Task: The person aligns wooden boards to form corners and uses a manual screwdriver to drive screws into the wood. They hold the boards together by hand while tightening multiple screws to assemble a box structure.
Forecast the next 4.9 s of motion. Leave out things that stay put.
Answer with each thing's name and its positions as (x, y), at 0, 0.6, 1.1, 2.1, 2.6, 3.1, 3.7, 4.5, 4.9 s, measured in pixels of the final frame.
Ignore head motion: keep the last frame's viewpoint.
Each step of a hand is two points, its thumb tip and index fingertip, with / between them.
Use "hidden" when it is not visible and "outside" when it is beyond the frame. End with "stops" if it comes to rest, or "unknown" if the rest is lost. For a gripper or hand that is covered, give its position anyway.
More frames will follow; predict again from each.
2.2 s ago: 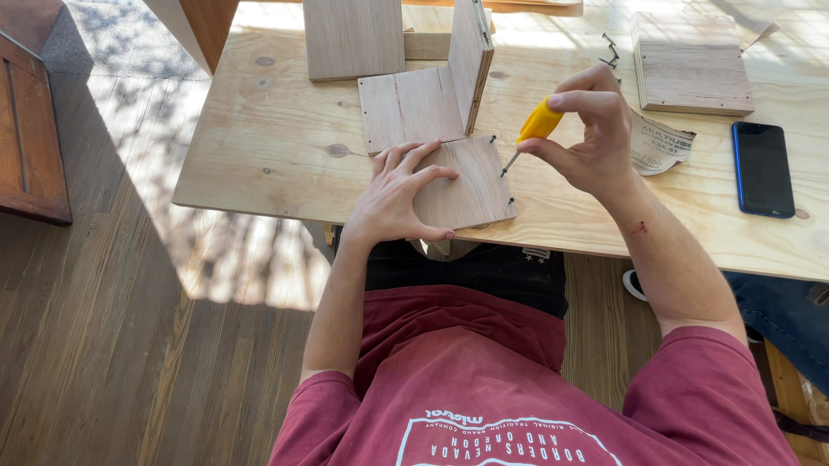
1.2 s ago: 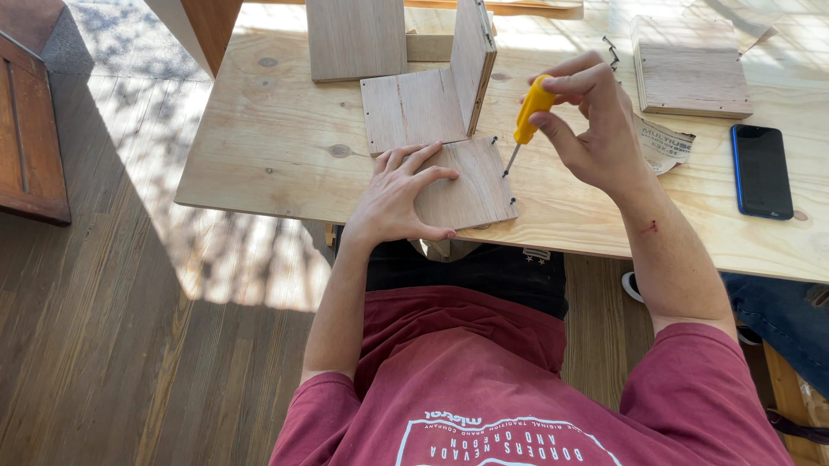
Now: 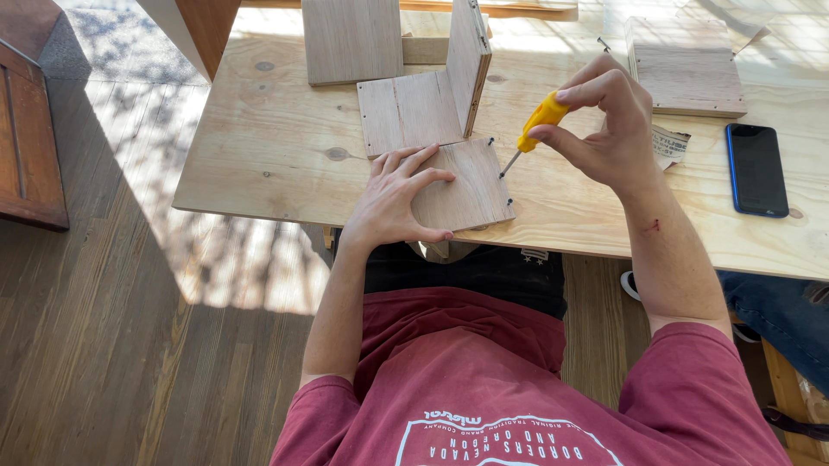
yellow-handled screwdriver: (536, 127) (543, 134) (538, 146) (537, 140) (531, 148) (523, 140) (527, 140) (535, 137) (538, 147)
square plywood board with three screws: (455, 188) (454, 189) (456, 191) (437, 196) (438, 189) stops
left hand: (451, 239)/(453, 182) (451, 240)/(451, 183) (434, 219)/(447, 178) (431, 264)/(431, 180) (424, 255)/(433, 185) (424, 252)/(433, 185) (427, 254)/(433, 183) (435, 249)/(436, 187) (435, 250)/(443, 188)
right hand: (528, 131)/(566, 100) (551, 132)/(574, 97) (544, 156)/(568, 116) (541, 146)/(569, 113) (540, 154)/(560, 122) (538, 139)/(544, 112) (541, 140)/(556, 116) (540, 140)/(562, 111) (525, 163)/(567, 120)

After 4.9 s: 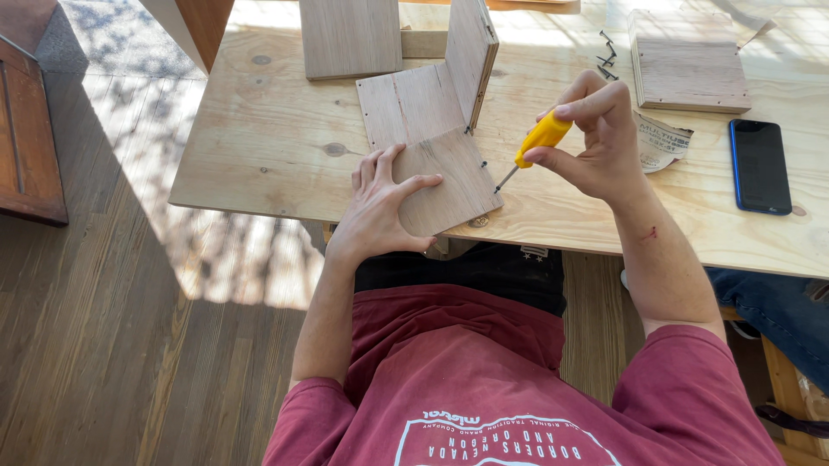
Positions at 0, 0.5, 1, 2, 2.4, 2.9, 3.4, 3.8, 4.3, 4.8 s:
yellow-handled screwdriver: (539, 141) (607, 76) (562, 108) (562, 153) (553, 155) (543, 159) (573, 91) (551, 116) (548, 117) (583, 82)
square plywood board with three screws: (440, 183) (420, 181) (421, 160) (457, 197) (458, 197) (458, 197) (415, 171) (427, 173) (432, 189) (453, 204)
left hand: (434, 246)/(442, 182) (392, 244)/(418, 171) (362, 241)/(414, 149) (443, 262)/(452, 187) (444, 263)/(452, 188) (443, 264)/(452, 187) (378, 231)/(416, 158) (383, 257)/(423, 158) (406, 258)/(431, 173) (435, 264)/(453, 189)
right hand: (525, 157)/(568, 113) (589, 76)/(648, 39) (563, 123)/(565, 101) (566, 158)/(590, 118) (563, 155)/(576, 123) (539, 168)/(564, 133) (556, 94)/(588, 82) (554, 136)/(559, 122) (523, 131)/(540, 93) (575, 76)/(594, 60)

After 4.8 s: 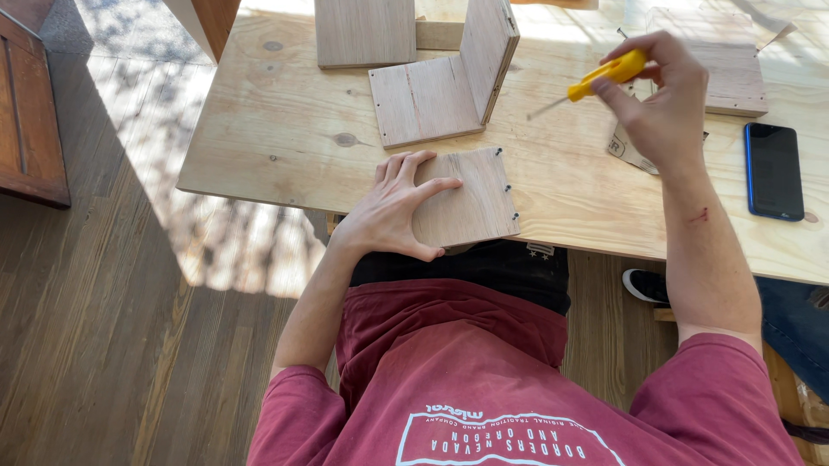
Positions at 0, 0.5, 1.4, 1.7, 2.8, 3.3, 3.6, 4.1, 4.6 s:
yellow-handled screwdriver: (598, 80) (560, 95) (545, 103) (547, 97) (545, 124) (580, 119) (561, 139) (560, 142) (560, 152)
right hand: (590, 75)/(611, 58) (559, 82)/(584, 62) (530, 112)/(567, 78) (543, 98)/(578, 65) (550, 127)/(572, 98) (585, 114)/(624, 86) (566, 135)/(594, 103) (563, 143)/(594, 108) (559, 169)/(580, 117)

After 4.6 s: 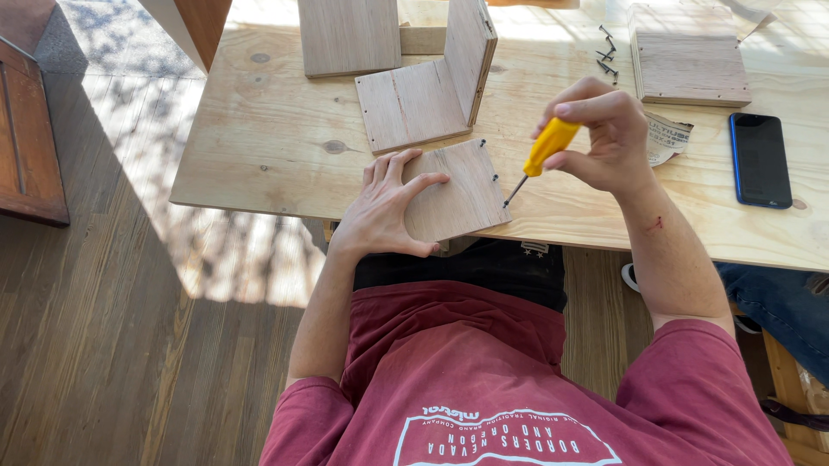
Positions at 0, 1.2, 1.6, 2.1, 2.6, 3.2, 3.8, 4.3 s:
yellow-handled screwdriver: (545, 149) (551, 102) (568, 124) stops
square plywood board with three screws: (451, 193) (431, 161) (432, 159) (416, 155) (426, 147) (431, 145) (467, 110) (450, 111)
L-shaped plywood corner assembly: (438, 80) (438, 80) (438, 80) (475, 87) (517, 121) (526, 74) hidden hidden
left hand: (436, 253)/(448, 181) (425, 238)/(417, 150) (432, 237)/(411, 137) (421, 237)/(396, 132) (426, 226)/(407, 122) (428, 219)/(418, 128) (464, 193)/(473, 63) (464, 199)/(458, 70)
right hand: (547, 166)/(565, 114) (547, 119)/(557, 112) (478, 110)/(509, 17) (494, 108)/(496, 69) (552, 18)/(497, 22) (553, 12)/(511, 52) (542, 25)/(510, 65) (526, 29)/(500, 67)

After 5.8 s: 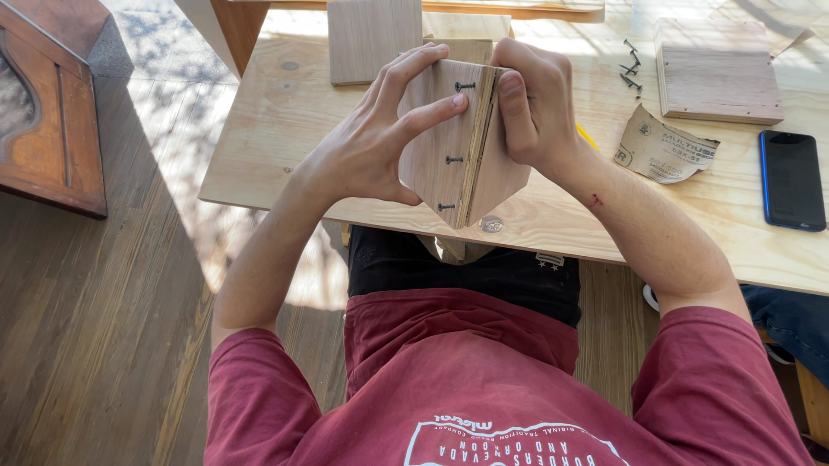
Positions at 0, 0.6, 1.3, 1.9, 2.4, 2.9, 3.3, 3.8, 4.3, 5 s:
yellow-handled screwdriver: (584, 137) (584, 137) (584, 137) (584, 137) (584, 137) (584, 137) (584, 137) (584, 137) (606, 57) (653, 33)
square plywood board with three screws: (440, 140) (438, 141) (437, 147) (439, 152) (438, 143) (456, 87) (464, 53) (489, 31) (489, 34) (495, 35)
L-shaped plywood corner assembly: (496, 162) (493, 163) (490, 167) (488, 172) (492, 169) (485, 159) (485, 139) (494, 128) stops
left hand: (440, 197)/(461, 103) (436, 196)/(460, 105) (436, 198)/(454, 114) (453, 200)/(452, 118) (427, 202)/(460, 110) (420, 127)/(501, 83) (466, 82)/(515, 56) (479, 51)/(505, 63) (487, 53)/(498, 75) (486, 53)/(494, 72)
right hand: (507, 74)/(506, 97) (505, 77)/(505, 97) (510, 75)/(501, 102) (503, 82)/(492, 105) (512, 73)/(508, 101) (557, 42)/(520, 80) (525, 86)/(534, 62) (568, 80)/(560, 92) (599, 54)/(606, 48) outside

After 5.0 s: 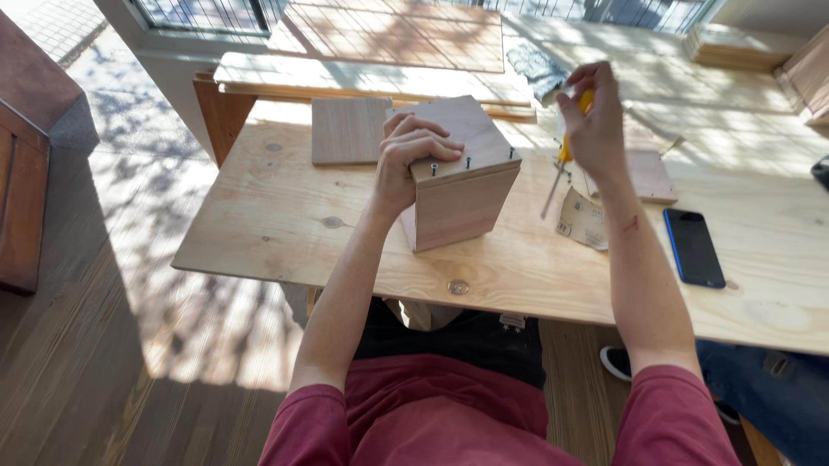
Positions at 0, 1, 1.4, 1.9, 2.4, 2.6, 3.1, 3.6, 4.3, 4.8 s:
yellow-handled screwdriver: (570, 140) (542, 62) (539, 65) (526, 50) (498, 48) (500, 45) (476, 78) (469, 88) (487, 73) (506, 83)
left hand: (450, 147)/(456, 161) (451, 150)/(458, 159) (461, 164)/(461, 158) (463, 164)/(462, 158) (463, 166)/(462, 159) (463, 166)/(461, 160) (460, 161)/(459, 155) (452, 151)/(458, 159) (460, 159)/(460, 155) (450, 151)/(457, 159)
right hand: (560, 97)/(569, 84) outside outside outside outside outside (503, 16)/outside (484, 33)/outside (515, 10)/outside (511, 10)/(519, 1)

